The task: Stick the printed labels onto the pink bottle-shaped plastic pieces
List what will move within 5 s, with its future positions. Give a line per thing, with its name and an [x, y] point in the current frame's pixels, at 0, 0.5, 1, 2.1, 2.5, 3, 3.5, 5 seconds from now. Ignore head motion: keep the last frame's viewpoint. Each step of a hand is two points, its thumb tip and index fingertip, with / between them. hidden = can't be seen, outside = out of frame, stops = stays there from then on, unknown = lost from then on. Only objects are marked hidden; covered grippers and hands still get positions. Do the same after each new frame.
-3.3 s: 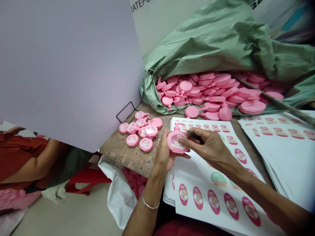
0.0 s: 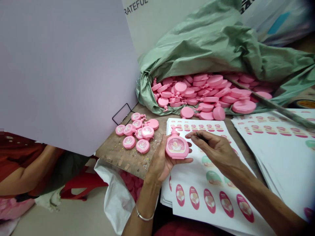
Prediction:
pink plastic bottle piece: [177, 146] [178, 148] hidden [166, 141] [147, 128] hidden hidden hidden
pink plastic bottle piece: [187, 112] [187, 112] [187, 112] [186, 112] [184, 112] [196, 108] [206, 142] [190, 162]
small black blade tool: [201, 137] [202, 138] [190, 139] [190, 110] [188, 111] [198, 122] [222, 149] outside
white printed label sheet: [211, 172] [211, 172] [211, 172] [211, 172] [211, 172] [211, 172] [211, 172] outside
round pink sticker: [177, 147] [178, 148] [178, 149] [166, 141] [147, 128] hidden hidden hidden
right hand: [190, 137]/[186, 136] [189, 139]/[186, 139] [180, 140]/[184, 134] [183, 113]/[190, 110] [182, 115]/[189, 109] [194, 106]/[196, 114] [202, 149]/[217, 133] outside

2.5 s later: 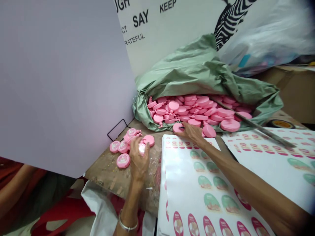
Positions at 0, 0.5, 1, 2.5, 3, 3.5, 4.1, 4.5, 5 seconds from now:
pink plastic bottle piece: [178, 128] [189, 127] [201, 165] [188, 185] [173, 176] [174, 176] [175, 175] [182, 181] [182, 180]
small black blade tool: [182, 128] [192, 141] [215, 170] outside [257, 187] [202, 190] [221, 188] [211, 184] [209, 184]
white printed label sheet: [206, 187] [206, 187] [206, 187] outside outside stops
round pink sticker: hidden hidden hidden hidden [187, 188] [187, 188] [196, 183] [184, 179] [183, 179]
left hand: [148, 143]/[144, 137] [168, 146]/[167, 145] [189, 157]/[204, 157] [195, 179]/[184, 171] [173, 167]/[172, 164] [178, 168]/[176, 165] [167, 163]/[174, 162] [168, 163]/[181, 163] [167, 163]/[180, 163]
right hand: [176, 132]/[182, 126] [187, 125]/[190, 133] [197, 170]/[208, 154] outside [255, 184]/[252, 182] [200, 186]/[200, 189] [202, 182]/[203, 181] [192, 178]/[188, 172] [192, 179]/[188, 172]

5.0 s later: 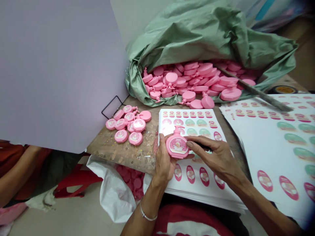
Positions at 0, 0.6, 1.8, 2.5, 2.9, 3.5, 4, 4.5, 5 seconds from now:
pink plastic bottle piece: [177, 146] [178, 146] [178, 144] [138, 121] [149, 138] stops
pink plastic bottle piece: [208, 102] [208, 102] [208, 102] [219, 95] [162, 133] [166, 137] stops
small black blade tool: [203, 147] [204, 147] [194, 126] [222, 98] [192, 137] [179, 149] [178, 153] [179, 152] [199, 142]
round pink sticker: [179, 146] [178, 146] [178, 146] [137, 124] [143, 130] [150, 137] stops
round pink sticker: hidden hidden hidden [167, 152] [167, 152] [167, 152] [167, 152] [166, 152] [177, 142]
left hand: [163, 133]/[176, 132] [162, 134]/[176, 132] [182, 151]/[180, 137] [146, 118]/[140, 111] [163, 128]/[161, 124] [168, 131]/[169, 129] [168, 131]/[168, 130] [168, 131]/[169, 130] [168, 130]/[168, 127]
right hand: [187, 144]/[184, 139] [187, 143]/[184, 139] [180, 136]/[186, 118] [217, 99]/[223, 99] [185, 139]/[184, 133] [177, 148]/[176, 147] [176, 151]/[176, 154] [175, 150]/[178, 152] [186, 140]/[185, 135]

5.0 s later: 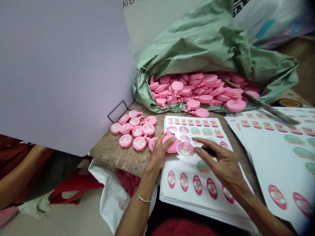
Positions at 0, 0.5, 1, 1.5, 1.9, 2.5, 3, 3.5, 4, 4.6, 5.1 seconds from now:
pink plastic bottle piece: [170, 144] [187, 150] [187, 153] [185, 153] [186, 153] [185, 153] [183, 152] [147, 134] [139, 131] stops
pink plastic bottle piece: [202, 113] [202, 113] [202, 113] [202, 113] [202, 113] [202, 113] [202, 113] [202, 113] [204, 107] [177, 151] [178, 152]
small black blade tool: [208, 151] [215, 149] [213, 152] [210, 151] [210, 152] [209, 151] [209, 141] [216, 108] [215, 105] [203, 146] [199, 151]
round pink sticker: [186, 149] [190, 149] [189, 153] [187, 153] [188, 153] [187, 153] [183, 152] [147, 134] [139, 130] stops
left hand: [176, 137]/[175, 134] [173, 134]/[192, 140] [173, 135]/[193, 141] [171, 136]/[191, 140] [171, 136]/[192, 140] [170, 136]/[191, 139] [193, 152]/[189, 144] [151, 129]/[148, 132] [173, 136]/[173, 134] [184, 144]/[179, 141] [183, 145]/[182, 143]
right hand: [194, 148]/[193, 142] [198, 147]/[193, 144] [198, 150]/[193, 147] [196, 150]/[191, 146] [196, 150]/[191, 147] [196, 149]/[191, 146] [194, 145]/[200, 127] [203, 116]/[211, 109] [199, 109]/[208, 111] [199, 145]/[200, 145] [194, 149]/[196, 152]

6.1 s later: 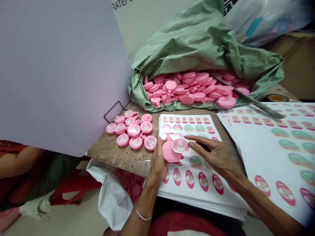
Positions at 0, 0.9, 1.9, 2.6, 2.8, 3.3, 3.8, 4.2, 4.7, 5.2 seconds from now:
pink plastic bottle piece: [171, 150] [176, 151] [177, 152] [136, 128] [131, 122] hidden hidden hidden hidden hidden
pink plastic bottle piece: [188, 99] [188, 99] [188, 99] [188, 99] [195, 96] [176, 128] [163, 131] [164, 132] [163, 132] [167, 138]
small black blade tool: [203, 146] [201, 151] [200, 149] [198, 105] [193, 98] [184, 134] [179, 141] [179, 144] [178, 148] [193, 137]
round pink sticker: [180, 145] [177, 152] [178, 152] [136, 127] hidden hidden hidden hidden hidden hidden
round pink sticker: [166, 145] [166, 145] [166, 145] [166, 145] [166, 145] [166, 145] [166, 145] [166, 145] [165, 147] [173, 137]
left hand: [160, 136]/[171, 138] [162, 136]/[178, 139] [175, 139]/[177, 140] [139, 124]/[137, 126] [133, 119]/[125, 115] [179, 139]/[171, 122] [167, 125]/[168, 128] [167, 127]/[168, 128] [167, 125]/[168, 127] [159, 126]/[171, 128]
right hand: [189, 143]/[185, 139] [185, 148]/[181, 144] [185, 147]/[183, 142] [193, 107]/[197, 100] [190, 98]/[192, 95] [174, 135]/[177, 135] [175, 141]/[176, 143] [174, 143]/[177, 145] [171, 148]/[176, 148] [180, 136]/[177, 133]

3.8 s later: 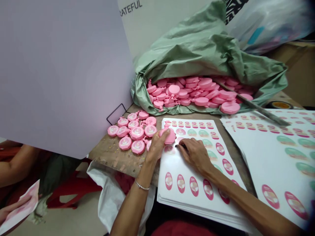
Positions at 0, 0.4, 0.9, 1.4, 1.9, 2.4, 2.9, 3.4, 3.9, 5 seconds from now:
pink plastic bottle piece: [167, 136] [168, 137] [168, 136] [172, 143] [175, 147] [175, 147] [175, 147] [175, 147] [174, 147] hidden
pink plastic bottle piece: [201, 101] [201, 101] [201, 101] [201, 101] [201, 101] [201, 101] [201, 101] [201, 101] [201, 101] [184, 119]
small black blade tool: [182, 146] [182, 149] [182, 153] [198, 143] [197, 145] [196, 145] [197, 145] [196, 145] [193, 143] [198, 126]
round pink sticker: [168, 148] [168, 148] [168, 152] [177, 142] [176, 146] [176, 146] [176, 146] [176, 146] [174, 146] hidden
left hand: [171, 129]/[171, 132] [171, 131]/[172, 133] [171, 129]/[172, 131] [163, 130]/[175, 132] [164, 133]/[177, 134] [164, 133]/[178, 135] [163, 132]/[178, 135] [162, 132]/[178, 135] [183, 147]/[179, 138] [169, 130]/[168, 128]
right hand: [179, 146]/[179, 148] [178, 148]/[180, 150] [175, 153]/[180, 153] [185, 141]/[182, 137] [183, 144]/[181, 141] [183, 144]/[181, 141] [183, 145]/[181, 141] [183, 144]/[181, 141] [184, 143]/[185, 133] [189, 116]/[190, 124]

